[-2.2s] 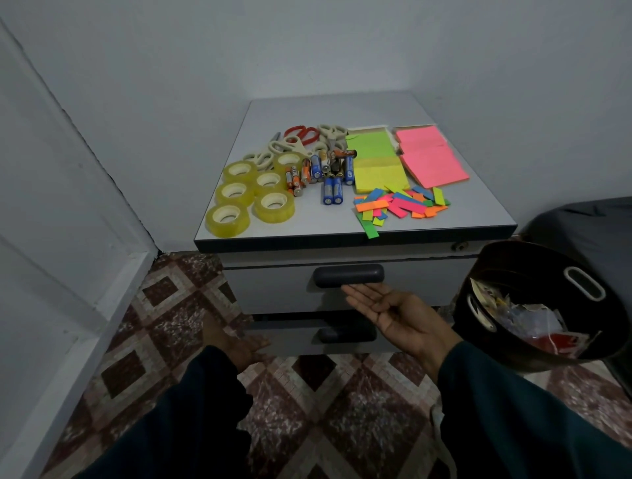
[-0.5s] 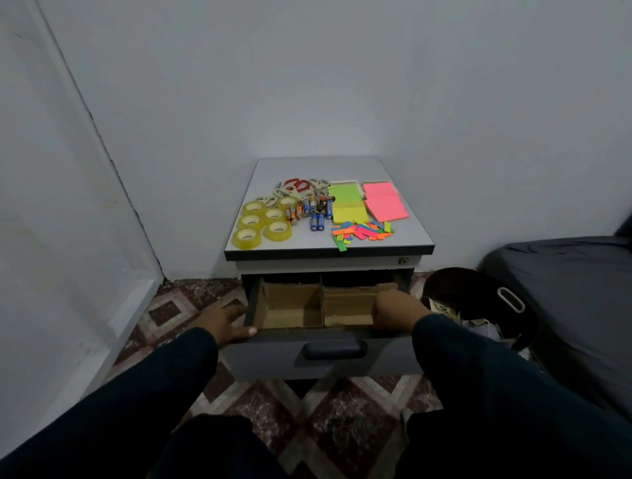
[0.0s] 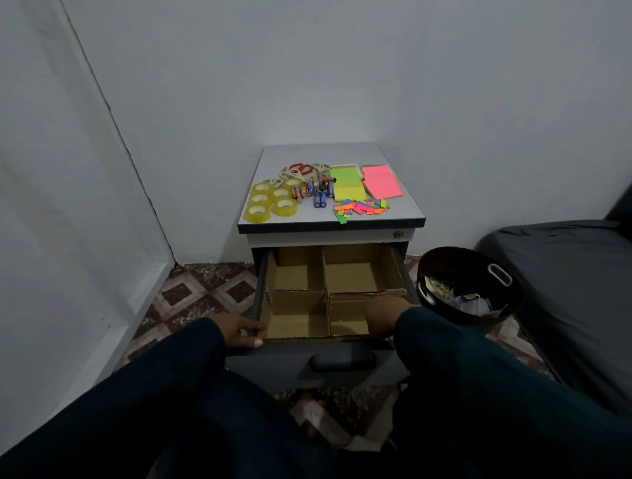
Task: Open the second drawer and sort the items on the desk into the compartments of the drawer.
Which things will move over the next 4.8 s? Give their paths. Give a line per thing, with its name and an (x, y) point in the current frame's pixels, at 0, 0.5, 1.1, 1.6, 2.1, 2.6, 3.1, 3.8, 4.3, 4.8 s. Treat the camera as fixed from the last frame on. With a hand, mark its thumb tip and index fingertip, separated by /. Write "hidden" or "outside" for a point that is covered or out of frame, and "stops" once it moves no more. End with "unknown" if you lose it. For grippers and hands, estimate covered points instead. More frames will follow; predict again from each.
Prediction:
pair of blue batteries: (320, 200) (320, 200) (320, 200) (320, 200) (320, 200) (319, 199) (320, 198) (311, 212) (301, 269) (290, 281)
orange and blue battery pair: (307, 189) (307, 189) (307, 189) (307, 189) (307, 189) (310, 188) (309, 186) (286, 212) (274, 269) (261, 267)
left hand: (263, 338)/(265, 321) (260, 362)/(260, 354) (278, 332)/(276, 322) (302, 231)/(289, 229) (310, 196)/(304, 178) (314, 196)/(310, 178) (315, 194)/(309, 180) (295, 224)/(289, 201) (282, 279)/(277, 255) (268, 278)/(264, 255)
right hand: (374, 327)/(376, 326) (384, 342)/(385, 348) (374, 318)/(379, 323) (340, 222)/(337, 232) (323, 202)/(322, 191) (314, 206)/(315, 191) (310, 205)/(316, 192) (306, 224)/(307, 202) (299, 279)/(296, 259) (288, 289)/(290, 275)

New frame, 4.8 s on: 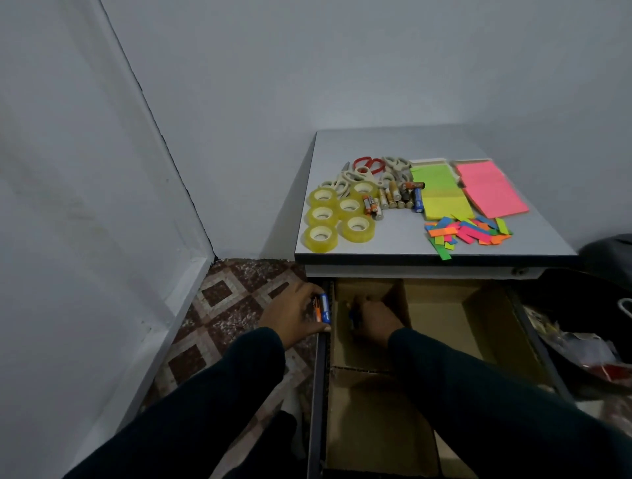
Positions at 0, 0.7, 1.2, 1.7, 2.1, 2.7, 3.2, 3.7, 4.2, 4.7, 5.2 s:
pair of blue batteries: (354, 318) (342, 313) stops
orange and blue battery pair: (322, 308) (322, 305) (326, 309) (355, 311) (373, 316) (365, 323) (360, 319) (355, 314) stops
left hand: (331, 325)/(324, 289) (330, 320)/(323, 287) (335, 325)/(329, 290) (364, 325)/(356, 289) (373, 326)/(371, 297) (360, 325)/(361, 298) (350, 320)/(350, 306) (341, 308)/(344, 290) (337, 309)/(338, 284) (337, 309)/(335, 281) (342, 296)/(339, 281)
right hand: (353, 330)/(353, 308) (343, 326)/(352, 305) (346, 321)/(350, 309) (402, 314)/(394, 315) (420, 327)/(414, 328) (415, 309)/(410, 308) (413, 299)/(408, 297) (370, 323)/(369, 316) (366, 325)/(360, 319) (360, 317)/(353, 315) (373, 304)/(368, 300)

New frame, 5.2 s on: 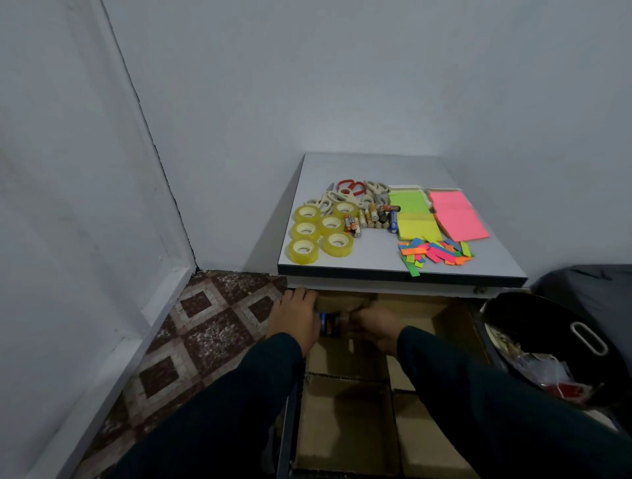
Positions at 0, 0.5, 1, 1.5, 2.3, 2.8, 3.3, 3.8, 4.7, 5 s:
blue and dark red battery pair: (393, 218) (393, 218) (393, 218) (392, 222) (395, 219) (394, 220) (388, 215) (365, 292) (338, 322) (342, 325)
black and gold batteries: (377, 214) (377, 214) (377, 214) (376, 212) (381, 214) (382, 214) (374, 214) (333, 299) (307, 318) (307, 320)
left hand: (320, 307)/(318, 292) (352, 269)/(346, 258) (374, 224)/(366, 200) (378, 220)/(374, 199) (385, 219)/(380, 200) (385, 221)/(379, 205) (376, 224)/(373, 200) (335, 317)/(335, 281) (312, 331)/(316, 299) (313, 335)/(315, 302)
right hand: (349, 316)/(344, 312) (375, 285)/(369, 281) (411, 215)/(398, 214) (380, 205)/(387, 203) (389, 231)/(398, 214) (388, 231)/(392, 215) (384, 231)/(384, 203) (361, 307)/(357, 270) (349, 324)/(342, 313) (351, 326)/(358, 308)

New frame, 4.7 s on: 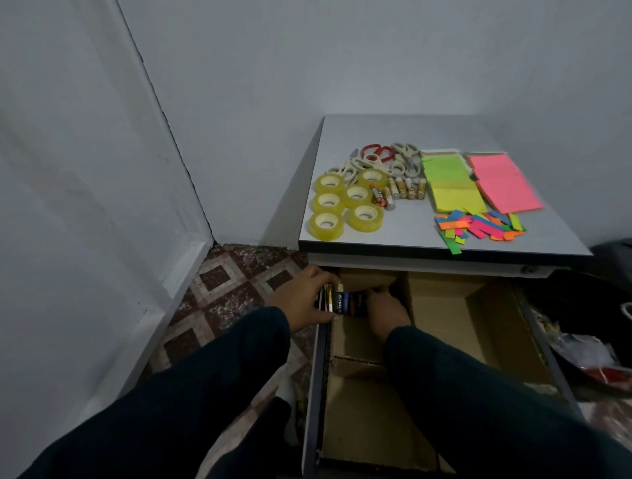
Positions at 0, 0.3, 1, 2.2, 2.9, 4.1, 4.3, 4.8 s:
black and gold batteries: (331, 298) (331, 300) (338, 303) (385, 311) stops
left hand: (336, 312)/(339, 278) (337, 316)/(339, 281) (342, 318)/(344, 283) (382, 317)/(386, 289) (381, 318)/(381, 291) (397, 239)/(383, 226) (403, 216)/(389, 204) (404, 198)/(390, 178)
right hand: (374, 304)/(366, 292) (376, 306)/(384, 287) (372, 309)/(387, 292) (415, 333)/(409, 331) (415, 335)/(410, 334) (430, 236)/(421, 232) (431, 208)/(424, 203) (413, 200)/(418, 170)

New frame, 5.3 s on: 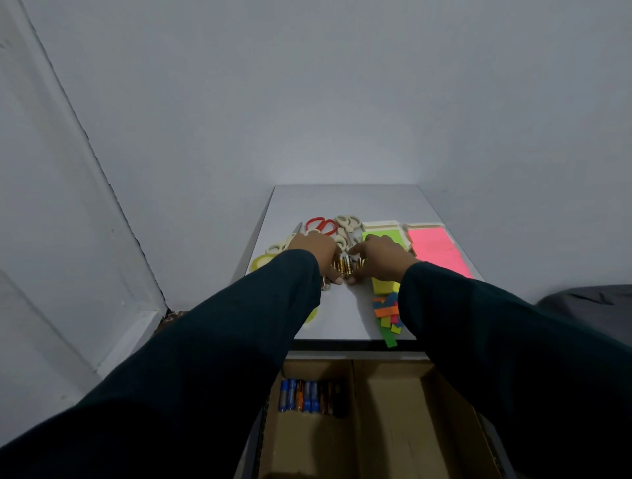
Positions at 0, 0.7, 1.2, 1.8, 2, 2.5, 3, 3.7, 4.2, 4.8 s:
gold and white batteries: (357, 264) (356, 265) (340, 324) (301, 426) (301, 432) (285, 436) (287, 432) (285, 431) (283, 433) hidden
gold and white batteries: (343, 264) (341, 266) (316, 325) (271, 419) (251, 417) (237, 419) (242, 422) (243, 420) (252, 422) (312, 422)
left hand: (343, 277)/(335, 255) (342, 279)/(341, 249) (325, 348)/(324, 295) (280, 445)/(281, 383) (260, 439)/(262, 379) (246, 440)/(249, 388) (251, 444)/(254, 390) (251, 442)/(254, 387) (259, 445)/(261, 389) (304, 430)/(313, 392)
right hand: (346, 277)/(348, 249) (348, 282)/(352, 251) (335, 346)/(335, 300) (301, 452)/(300, 403) (297, 460)/(299, 418) (284, 441)/(281, 403) (296, 435)/(305, 410) (289, 438)/(290, 418) (293, 431)/(290, 421) (325, 419)/(316, 417)

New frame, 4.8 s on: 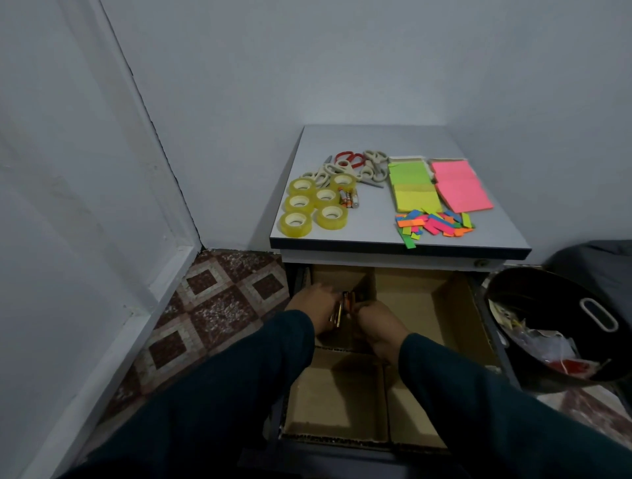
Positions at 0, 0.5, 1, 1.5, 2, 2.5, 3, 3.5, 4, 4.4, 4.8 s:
gold and white batteries: (338, 313) (334, 325) stops
left hand: (331, 318)/(339, 294) (325, 317)/(335, 294) (323, 306)/(331, 288) (310, 304)/(310, 278) (307, 304)/(309, 280) (321, 297)/(321, 275) (345, 254)/(347, 232) (338, 191)/(341, 180) (340, 185)/(342, 184) (349, 190)/(350, 194) (358, 207)/(348, 187)
right hand: (349, 309)/(341, 309) (351, 318)/(344, 311) (345, 315)/(338, 312) (336, 318)/(330, 317) (337, 318)/(332, 318) (352, 298)/(347, 300) (375, 258)/(365, 255) (366, 203)/(358, 190) (346, 201)/(344, 191) (355, 201)/(355, 186) (355, 201)/(354, 184)

